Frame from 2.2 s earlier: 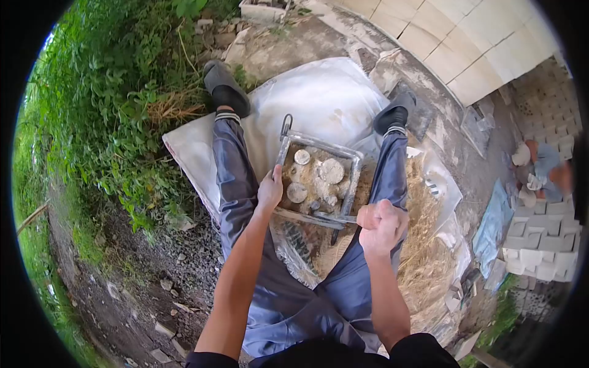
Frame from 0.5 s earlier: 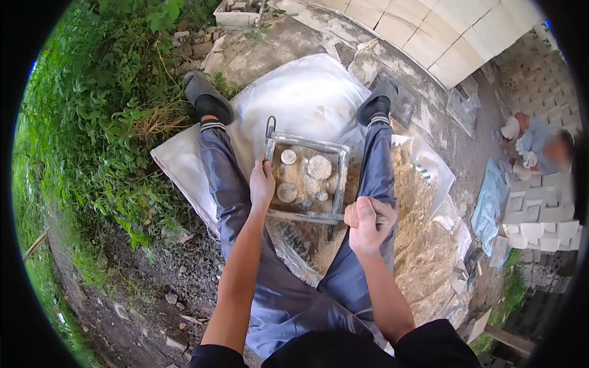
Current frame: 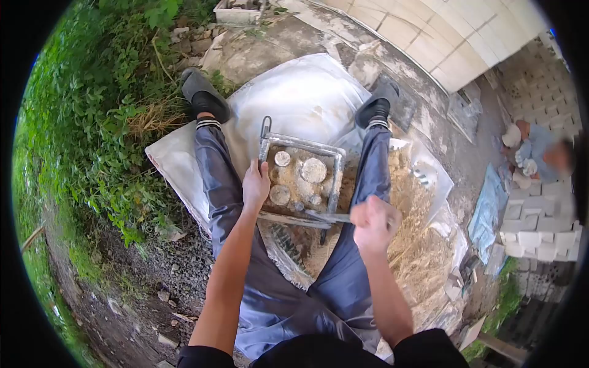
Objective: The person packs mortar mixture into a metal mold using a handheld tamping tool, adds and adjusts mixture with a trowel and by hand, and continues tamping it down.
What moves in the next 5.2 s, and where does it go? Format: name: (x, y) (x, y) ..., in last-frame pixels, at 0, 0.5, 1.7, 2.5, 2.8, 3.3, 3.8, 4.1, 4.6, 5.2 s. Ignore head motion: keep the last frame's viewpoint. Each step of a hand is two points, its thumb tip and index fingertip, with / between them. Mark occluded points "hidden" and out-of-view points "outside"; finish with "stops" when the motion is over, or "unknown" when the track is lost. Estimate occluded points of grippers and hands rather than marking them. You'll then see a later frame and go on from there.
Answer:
metal tamping tool: (342, 218) (305, 217) (259, 203) (326, 214) (340, 209) (322, 208) (286, 210) (264, 206) (326, 207) (339, 210)
left hand: (265, 162)/(257, 159) (263, 160)/(262, 162) (258, 155)/(263, 157) (266, 161)/(258, 149) (269, 162)/(260, 152) (266, 159)/(259, 150) (261, 158)/(264, 159) (258, 156)/(263, 157) (258, 155)/(261, 162) (269, 158)/(257, 144)
right hand: (372, 198)/(370, 224) (314, 202)/(323, 226) (251, 184)/(257, 206) (337, 198)/(340, 220) (356, 202)/(357, 225) (334, 192)/(335, 217) (288, 194)/(296, 217) (256, 191)/(262, 210) (340, 189)/(345, 213) (350, 190)/(351, 214)

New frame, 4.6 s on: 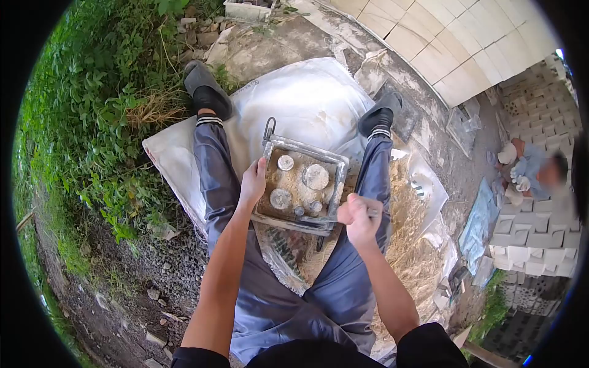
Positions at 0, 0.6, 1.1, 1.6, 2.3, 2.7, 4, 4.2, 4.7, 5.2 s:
metal tamping tool: (335, 218) (347, 221) (334, 225) (334, 218) (357, 205) (364, 167) (357, 220) (358, 222) (349, 220) (348, 212)
left hand: (262, 158)/(263, 164) (273, 162)/(262, 146) stops
right hand: (350, 201)/(353, 224) (358, 202)/(358, 225) (345, 225)/(349, 241) (365, 195)/(356, 218) (403, 214)/(377, 210) (399, 154)/(376, 170) (400, 234)/(370, 234) (409, 232)/(376, 235) (395, 227)/(369, 231) (390, 228)/(363, 223)

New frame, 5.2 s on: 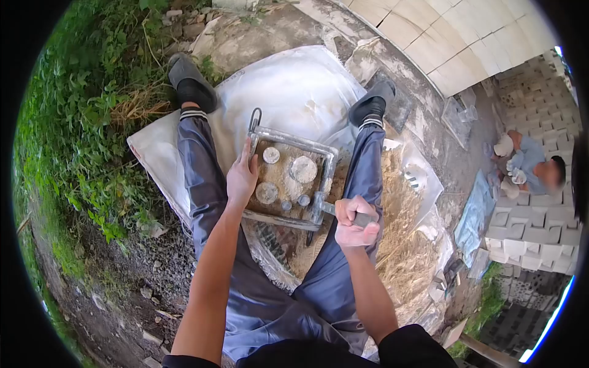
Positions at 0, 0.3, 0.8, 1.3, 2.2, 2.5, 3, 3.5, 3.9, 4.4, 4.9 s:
metal tamping tool: (334, 210) (341, 178) (352, 156) (342, 149) (306, 127) (277, 127) (280, 126) (328, 126) (345, 158) (347, 174) (341, 202)
left hand: (255, 157)/(248, 138) (255, 157)/(247, 138) (256, 156)/(248, 137) (255, 157)/(247, 138) (245, 150)/(246, 160) (244, 152)/(245, 162) (244, 148)/(244, 159) (256, 152)/(245, 152) stops
right hand: (379, 228)/(351, 221) (391, 175)/(362, 177) (410, 145)/(376, 152) (393, 123)/(364, 140) (365, 105)/(331, 127) (321, 110)/(297, 131) (331, 105)/(305, 134) (369, 115)/(344, 139) (409, 156)/(375, 161) (400, 169)/(369, 178) (390, 213)/(361, 209)

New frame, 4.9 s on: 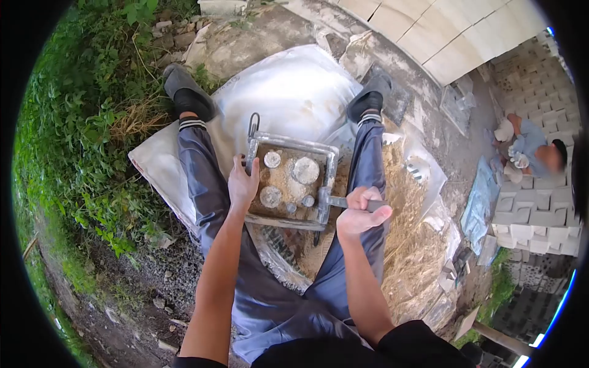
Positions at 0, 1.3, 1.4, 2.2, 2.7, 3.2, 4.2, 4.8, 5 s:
metal tamping tool: (343, 202) (333, 222) (327, 219) (348, 210) (325, 199) (308, 194) (279, 180) (321, 190) (326, 192)
left hand: (256, 160)/(242, 157) (255, 161)/(241, 158) (256, 160)/(242, 158) (256, 161)/(242, 158) (255, 159)/(242, 156) (256, 158)/(246, 161) (239, 158)/(242, 162) (257, 159)/(244, 155) (256, 161)/(242, 154)
right hand: (393, 210)/(364, 207) (384, 221)/(351, 231) (365, 221)/(343, 226) (439, 202)/(399, 227) (397, 195)/(361, 208) (352, 171)/(329, 195) (333, 146)/(307, 176) (380, 171)/(353, 196) (386, 197)/(359, 207)

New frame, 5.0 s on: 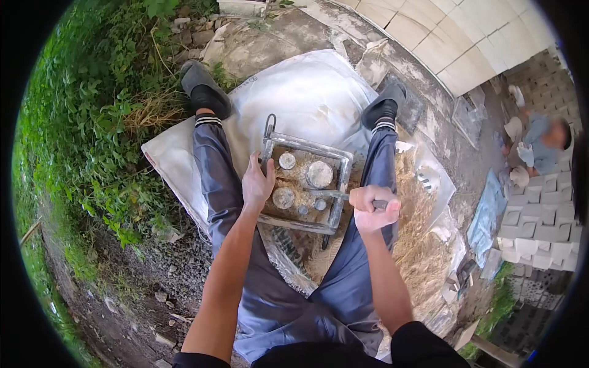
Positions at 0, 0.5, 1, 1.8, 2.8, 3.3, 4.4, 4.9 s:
metal tamping tool: (342, 195) (364, 191) (341, 193) (305, 186) (275, 184) (288, 177) (294, 149) (303, 160)
left hand: (271, 161)/(258, 154) (271, 159)/(258, 151) (271, 160)/(258, 152) (254, 157)/(259, 160) (252, 158)/(259, 158) (252, 158)/(260, 159) (252, 157)/(259, 161) (260, 157)/(260, 157)
right hand: (401, 202)/(373, 212) (429, 172)/(393, 195) (384, 181)/(363, 202) (363, 179)/(333, 197) (309, 167)/(303, 185) (326, 147)/(309, 175) (329, 100)/(316, 143) (362, 123)/(337, 152)

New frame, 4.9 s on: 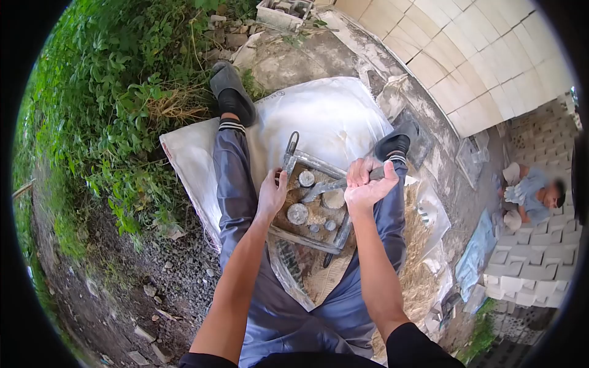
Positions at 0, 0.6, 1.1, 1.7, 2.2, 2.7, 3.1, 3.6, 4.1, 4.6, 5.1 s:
metal tamping tool: (338, 184) (351, 178) (359, 174) (368, 182) (344, 212) (354, 220) (342, 208) (352, 192) (367, 221) (365, 233) (364, 231)
left hand: (284, 172)/(282, 172) (292, 181)/(284, 180) (291, 185)/(282, 183) (292, 183)/(282, 183) (292, 181)/(282, 181) (291, 182)/(282, 183) (289, 185)/(281, 183) (291, 184)/(282, 181) (290, 183)/(283, 180) (290, 182)/(281, 181) (295, 181)/(285, 181)
right hand: (395, 160)/(368, 181) (385, 167)/(365, 185) (391, 151)/(369, 178) (415, 159)/(388, 184) (386, 201)/(359, 219) (405, 208)/(374, 231) (378, 197)/(355, 213) (399, 180)/(373, 192) (423, 221)/(390, 232) (420, 229)/(389, 240) (407, 227)/(378, 236)

